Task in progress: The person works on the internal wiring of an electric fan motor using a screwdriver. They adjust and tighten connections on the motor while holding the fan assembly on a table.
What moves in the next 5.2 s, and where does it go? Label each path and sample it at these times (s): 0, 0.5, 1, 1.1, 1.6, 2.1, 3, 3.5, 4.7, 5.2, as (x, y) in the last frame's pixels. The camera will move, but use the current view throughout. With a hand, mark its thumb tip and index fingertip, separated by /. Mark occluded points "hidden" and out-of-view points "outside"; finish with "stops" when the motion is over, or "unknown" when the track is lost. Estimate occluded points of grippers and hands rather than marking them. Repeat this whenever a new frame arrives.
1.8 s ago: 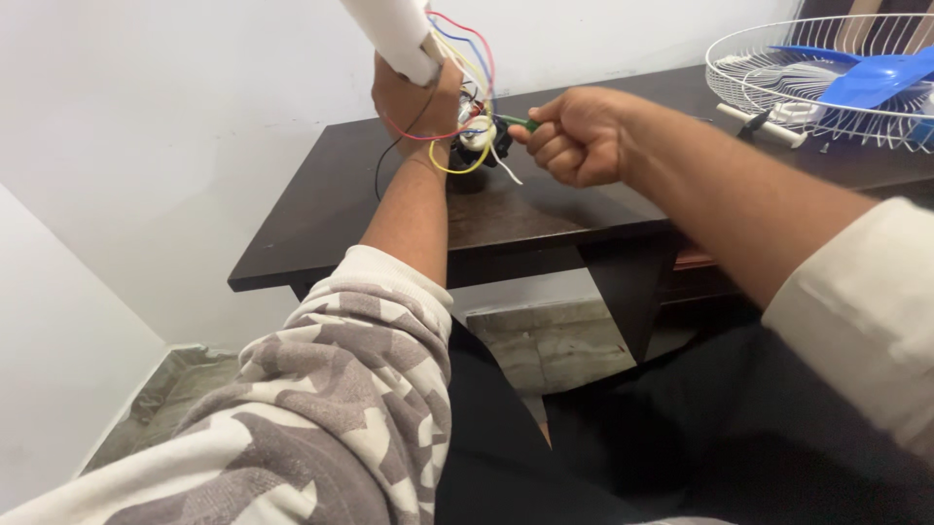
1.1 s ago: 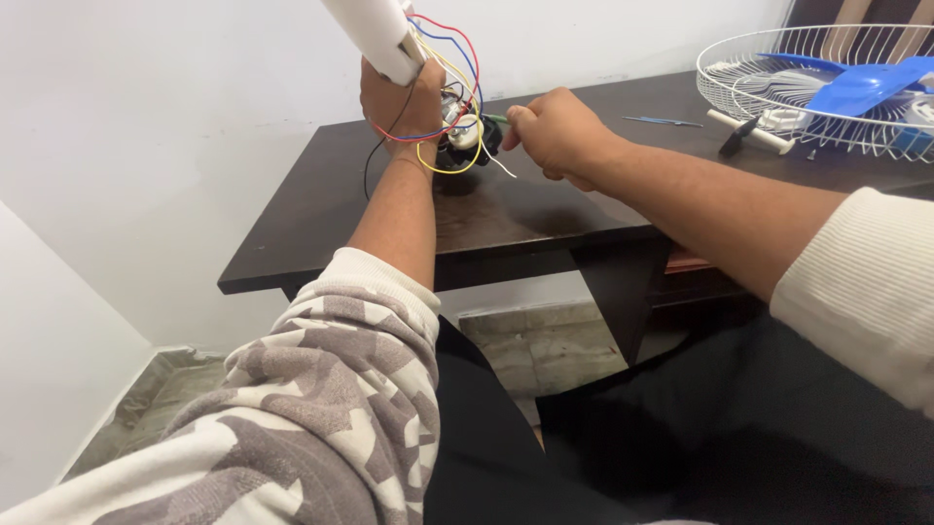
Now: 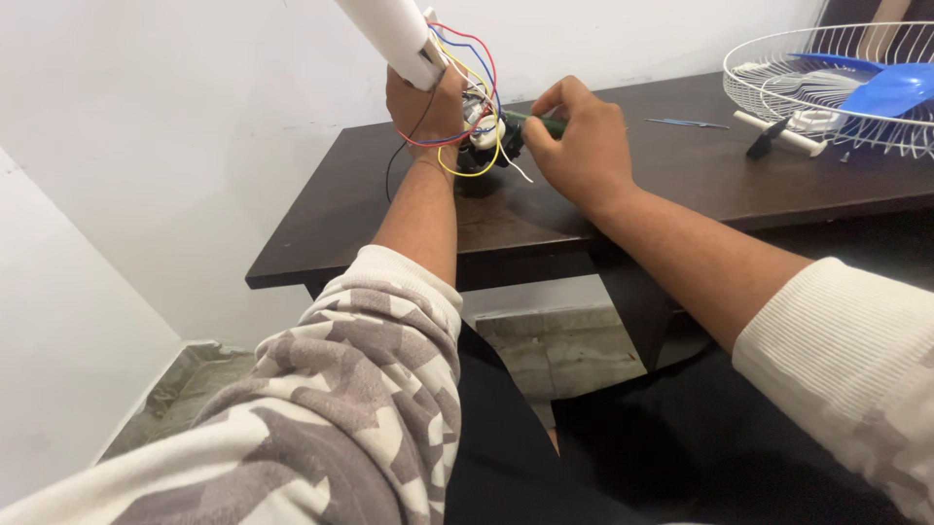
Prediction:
white fan stand with exposed motor and wires: (480, 120) (477, 115) (479, 115) (478, 114) (479, 115) (477, 115) (482, 117) (478, 116) (499, 110) (503, 107)
green-handled screwdriver: (539, 122) (547, 116) (550, 117) (551, 116) (549, 116) (547, 115) (548, 117) (547, 116) (574, 65) (582, 65)
left hand: (450, 61)/(431, 51) (444, 67)/(432, 56) (441, 59)/(431, 58) (441, 59)/(431, 60) (443, 66)/(436, 64) (445, 69)/(432, 61) (442, 67)/(433, 62) (438, 64)/(429, 60) (486, 69)/(481, 72) (397, 53)/(462, 57)
right hand: (533, 121)/(545, 111) (542, 112)/(545, 108) (544, 112)/(545, 113) (544, 113)/(545, 114) (543, 108)/(544, 115) (536, 102)/(544, 119) (537, 117)/(553, 109) (542, 111)/(549, 127) (521, 143)/(565, 83) (524, 134)/(566, 87)

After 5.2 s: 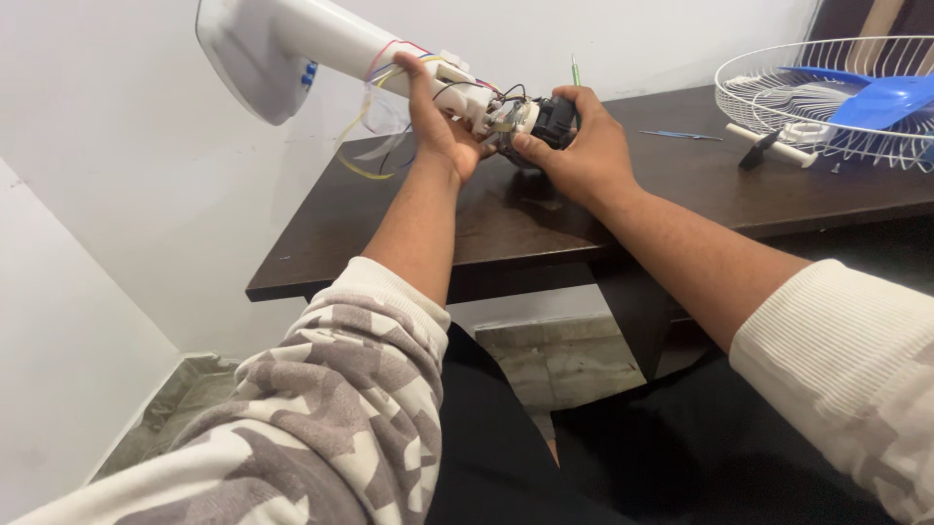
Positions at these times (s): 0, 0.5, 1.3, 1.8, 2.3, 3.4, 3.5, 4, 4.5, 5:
white fan stand with exposed motor and wires: (501, 120) (505, 114) (488, 135) (491, 142) (496, 145) (509, 145) (511, 145) (509, 146) (512, 143) (504, 144)
green-handled screwdriver: (576, 79) (578, 77) (550, 128) (547, 155) (554, 149) (534, 89) (564, 86) (563, 92) (513, 82) (517, 75)
left hand: (397, 68)/(461, 70) (390, 41)/(427, 45) outside/(452, 26) outside/(505, 37) outside (518, 35)/(513, 54) (521, 24)/(513, 44) (504, 12)/(508, 46) (503, 27)/(501, 56) (507, 11)/(509, 64)
right hand: (521, 145)/(562, 100) (529, 130)/(560, 100) (525, 136)/(523, 139) (510, 167)/(514, 156) (534, 160)/(541, 143) (552, 50)/(564, 59) (565, 69)/(570, 57) (570, 84)/(599, 44) (521, 53)/(527, 50) (522, 49)/(534, 26)

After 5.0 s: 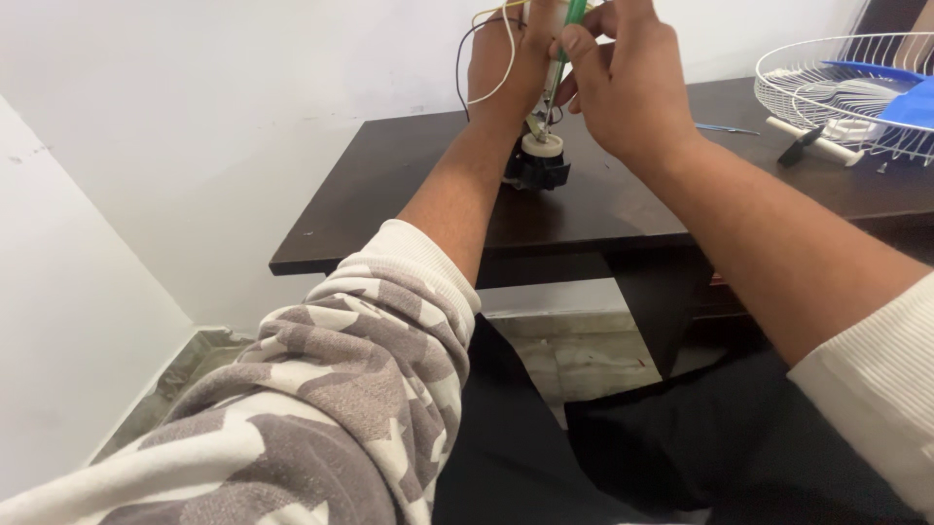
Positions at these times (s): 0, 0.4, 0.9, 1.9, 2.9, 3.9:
right hand: (569, 30)/(583, 5) (567, 44)/outside (546, 39)/outside (573, 38)/outside (559, 45)/outside (575, 40)/(586, 34)

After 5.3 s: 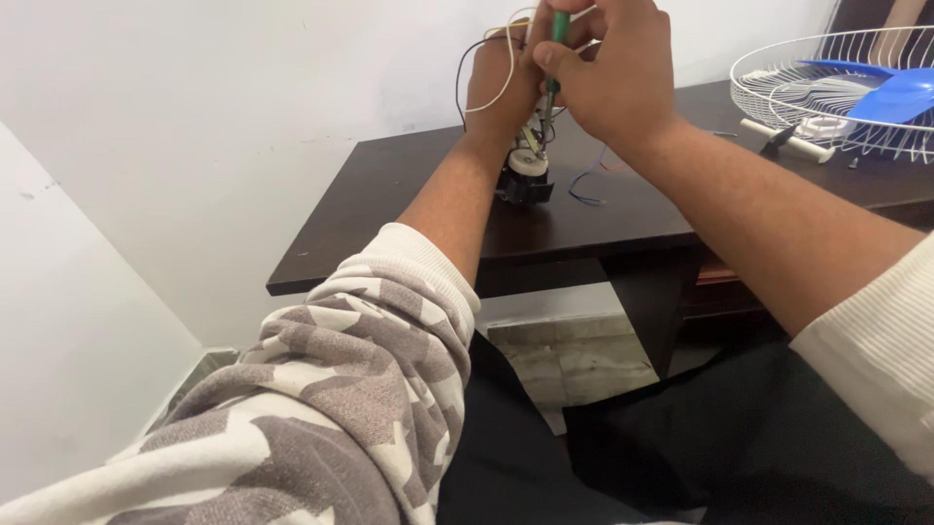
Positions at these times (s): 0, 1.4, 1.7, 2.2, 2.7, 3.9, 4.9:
left hand: (545, 11)/(554, 60) (543, 7)/(546, 67) (542, 4)/(547, 63) (547, 0)/(545, 36) (559, 21)/(554, 24) (545, 2)/(545, 72) (537, 2)/(546, 60)
right hand: (542, 42)/(559, 2) (541, 55)/(549, 5) (553, 50)/(558, 8) (550, 59)/(575, 20) (544, 59)/(542, 25) (542, 50)/(550, 13) (565, 34)/(555, 3)

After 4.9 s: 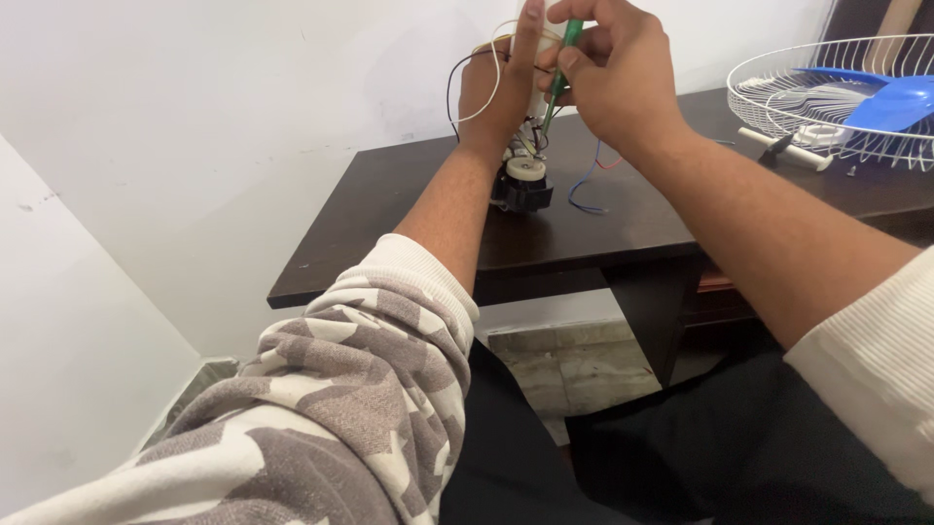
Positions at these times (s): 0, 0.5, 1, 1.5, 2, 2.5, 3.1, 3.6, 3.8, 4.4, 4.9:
green-handled screwdriver: (560, 80) (559, 78) (548, 72) (551, 74) (552, 74) (551, 76) (555, 79) (565, 81) (622, 56) (584, 177) hidden
right hand: (560, 45)/(550, 14) (558, 57)/(569, 4) (538, 82)/(542, 5) (537, 73)/(539, 10) (539, 71)/outside (538, 71)/(538, 18) (548, 69)/(569, 16) (554, 72)/(571, 37) (607, 62)/(640, 52) (580, 144)/(592, 143) (536, 150)/(549, 154)

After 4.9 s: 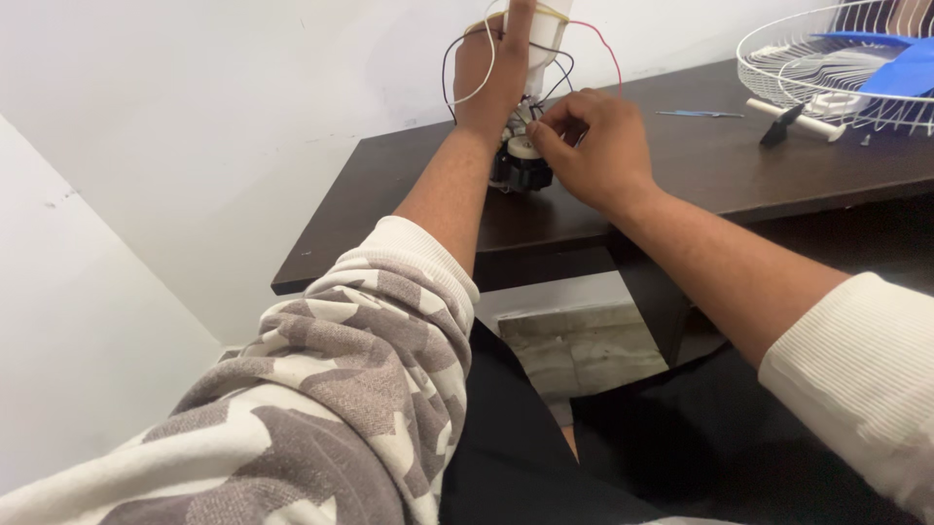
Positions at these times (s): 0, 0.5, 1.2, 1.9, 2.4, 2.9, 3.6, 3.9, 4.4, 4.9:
small metal screw: (536, 127) (539, 122) (536, 114) hidden hidden hidden (887, 141) stops
left hand: outside/(524, 54) outside/(527, 53) outside/(532, 55) outside/(517, 47) outside/(522, 58) outside/(515, 62) outside/(520, 54) outside/(517, 55) (539, 9)/(526, 48) (562, 103)/(520, 52)
right hand: (534, 128)/(548, 132) (541, 123)/(553, 129) (537, 113)/(556, 117) (777, 133)/(776, 120) (893, 163)/(884, 152) (828, 169)/(866, 161) (704, 101)/(692, 103) (518, 155)/(532, 126) (518, 155)/(551, 121) (532, 150)/(569, 95)

